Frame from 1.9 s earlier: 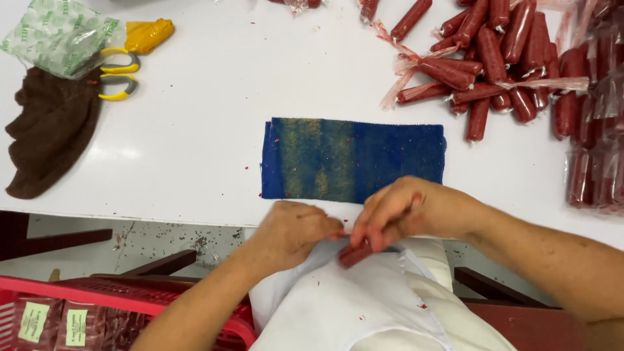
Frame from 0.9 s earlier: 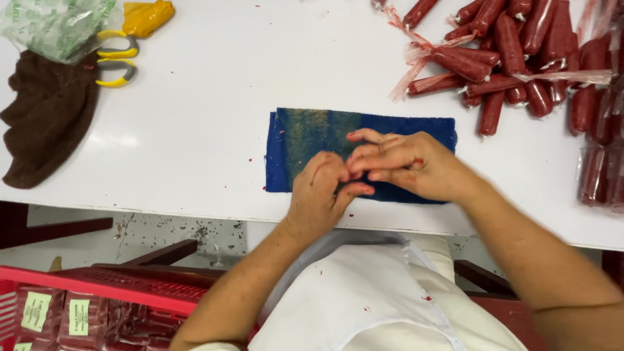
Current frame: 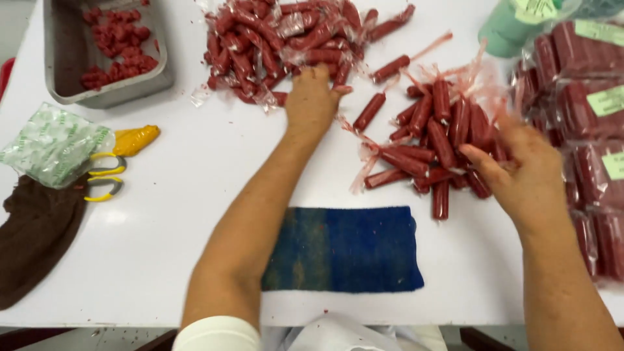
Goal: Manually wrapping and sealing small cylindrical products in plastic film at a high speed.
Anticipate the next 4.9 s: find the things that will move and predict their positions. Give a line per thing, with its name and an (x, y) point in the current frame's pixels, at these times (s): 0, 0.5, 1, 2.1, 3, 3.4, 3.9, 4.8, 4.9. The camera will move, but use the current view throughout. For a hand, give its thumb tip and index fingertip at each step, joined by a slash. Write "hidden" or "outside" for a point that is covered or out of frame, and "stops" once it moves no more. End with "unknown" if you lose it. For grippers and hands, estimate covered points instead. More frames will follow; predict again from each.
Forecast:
red sausage in plastic film: (441, 185) (520, 141) stops
red sausage in plastic film: hidden (328, 177) (270, 236) (190, 256) (327, 236) (332, 265) (343, 254) (384, 219) (437, 181)
left hand: (352, 88)/(326, 71) (333, 192)/(329, 193) (266, 260)/(271, 269) (166, 245)/(174, 243) (316, 304)/(319, 313) (358, 280)/(355, 274) (348, 293)/(341, 246) (362, 153)/(365, 155) (354, 83)/(372, 65)
right hand: (467, 149)/(496, 104) (374, 133)/(369, 105) (290, 234)/(285, 237) (132, 26)/(122, 24) (316, 287)/(318, 293) (362, 266)/(361, 262) (347, 266)/(336, 273) (369, 187)/(368, 184) (430, 154)/(427, 143)

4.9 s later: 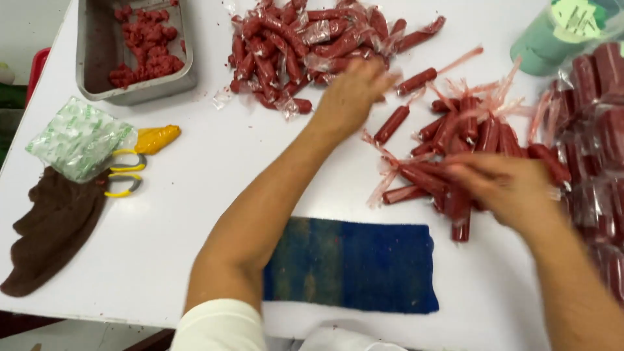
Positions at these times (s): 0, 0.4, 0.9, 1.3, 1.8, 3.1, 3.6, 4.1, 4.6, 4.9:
yellow wrapped tool: (156, 138) (156, 138) (156, 138) (156, 138) (156, 138) (293, 265) (298, 248) (229, 162) stops
red sausage in plastic film: (456, 198) (498, 206) stops
red sausage in plastic film: hidden hidden (358, 128) (320, 253) (314, 288) (329, 241) (325, 237) (331, 258) (293, 266) (276, 240)
left hand: (378, 93)/(398, 77) (341, 82)/(342, 89) (357, 138)/(353, 137) (328, 220)/(329, 180) (299, 304)/(314, 306) (256, 284)/(283, 262) (270, 264)/(286, 247) (334, 267)/(326, 268) (308, 275)/(302, 242) (273, 241)/(261, 189)
right hand: (452, 171)/(450, 160) (386, 201)/(385, 182) (369, 196)/(374, 157) (328, 213)/(317, 210) (323, 284)/(316, 287) (341, 211)/(338, 211) (343, 213)/(338, 209) (366, 270)/(346, 241) (317, 245)/(309, 252) (297, 227)/(287, 229)

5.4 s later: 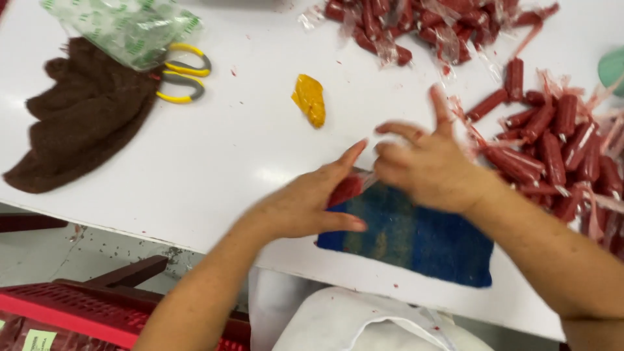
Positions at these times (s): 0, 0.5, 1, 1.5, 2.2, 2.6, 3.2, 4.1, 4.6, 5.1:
red sausage in plastic film: (344, 190) (295, 199) (369, 177) (390, 223) (401, 247) (391, 237) (404, 250) (588, 74) stops
red sausage in plastic film: hidden hidden hidden hidden hidden hidden hidden (437, 180) (406, 215) (361, 227)
left hand: (360, 219)/(362, 147) (305, 171)/(312, 176) (361, 189)/(362, 184) (387, 290)/(387, 300) (455, 247)/(447, 247) (445, 265)/(435, 249) (469, 220)/(462, 227) (463, 179)/(444, 190) (430, 227)/(406, 231) (379, 254)/(377, 198)
right hand: (392, 158)/(382, 167) outside (406, 170)/(398, 187) (424, 287)/(419, 287) (452, 258)/(449, 260) (440, 249)/(435, 240) (442, 238)/(435, 240) (617, 115)/outside (445, 207)/(441, 219) (399, 209)/(407, 203)

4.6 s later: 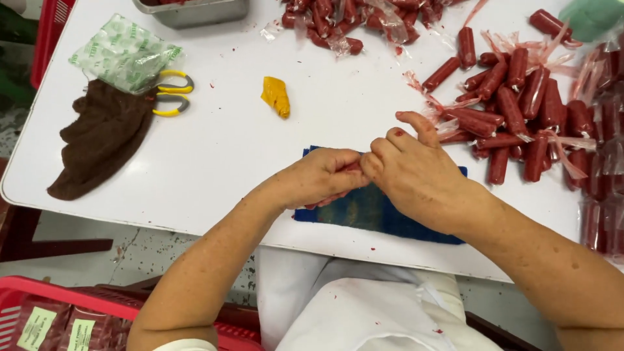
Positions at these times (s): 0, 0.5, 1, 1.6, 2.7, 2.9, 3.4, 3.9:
red sausage in plastic film: (349, 171) (320, 189) (261, 182) (368, 161) (380, 213) (380, 204) (385, 194) (425, 178)
left hand: (371, 177)/(351, 184) (323, 203)/(329, 163) (259, 159)/(271, 164) (310, 167)/(317, 173) (381, 203)/(380, 203) (391, 205)/(387, 196) (390, 213)/(372, 185) (398, 92)/(405, 97)
right hand: (382, 158)/(382, 170) (343, 167)/(353, 162) outside (355, 154)/(355, 159) (398, 210)/(395, 216) (394, 208)/(388, 213) (380, 197)/(388, 178) (429, 139)/(414, 146)

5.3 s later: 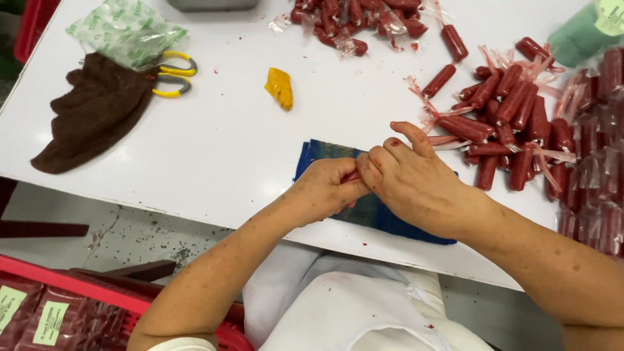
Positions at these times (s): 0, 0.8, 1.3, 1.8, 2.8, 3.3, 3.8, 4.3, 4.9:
red sausage in plastic film: (349, 177) (288, 159) (251, 57) (368, 196) (370, 206) (373, 192) (459, 152) (555, 108) (555, 108)
red sausage in plastic film: hidden hidden hidden hidden hidden hidden hidden (392, 85) (353, 179)
left hand: (374, 184)/(345, 190) (287, 143)/(294, 122) (248, 51)/(254, 60) (297, 204)/(321, 215) (395, 217)/(387, 191) (381, 192)/(370, 165) (394, 52)/(405, 49) (377, 98)/(379, 83) (367, 184)/(358, 191)
right hand: (387, 169)/(368, 165) (310, 39)/(312, 47) (270, 79)/(264, 91) (358, 223)/(347, 223) (393, 206)/(383, 207) (374, 192)/(386, 170) (454, 128)/(450, 118) (420, 99)/(413, 74) (390, 172)/(352, 153)

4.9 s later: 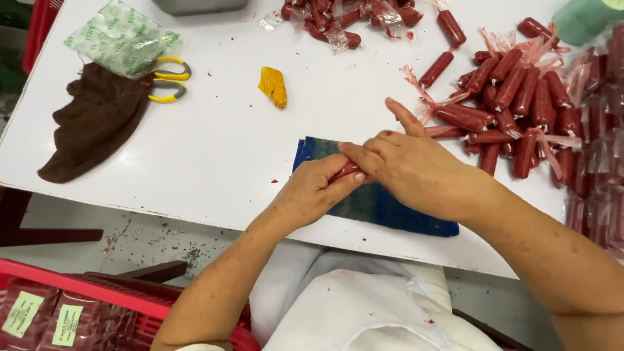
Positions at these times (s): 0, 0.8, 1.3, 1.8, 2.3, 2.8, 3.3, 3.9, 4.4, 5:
red sausage in plastic film: (345, 172) (293, 148) (201, 50) (335, 161) (369, 231) (351, 181) (385, 202) (391, 178) (473, 119) hidden
left hand: (359, 176)/(352, 184) (307, 151)/(310, 131) (218, 74)/(230, 75) (247, 183)/(255, 173) (345, 269)/(347, 270) (379, 200)/(384, 215) (392, 234)/(378, 199) (387, 176)/(390, 170) (338, 31)/(365, 15) (413, 39)/(409, 21)
right hand: (382, 163)/(342, 145) (307, 129)/(316, 125) (202, 30)/(181, 25) (332, 156)/(333, 165) (383, 259)/(375, 270) (379, 184)/(380, 183) (395, 208)/(384, 214) (374, 182)/(390, 164) (447, 108)/(449, 91) (410, 55)/(402, 50)

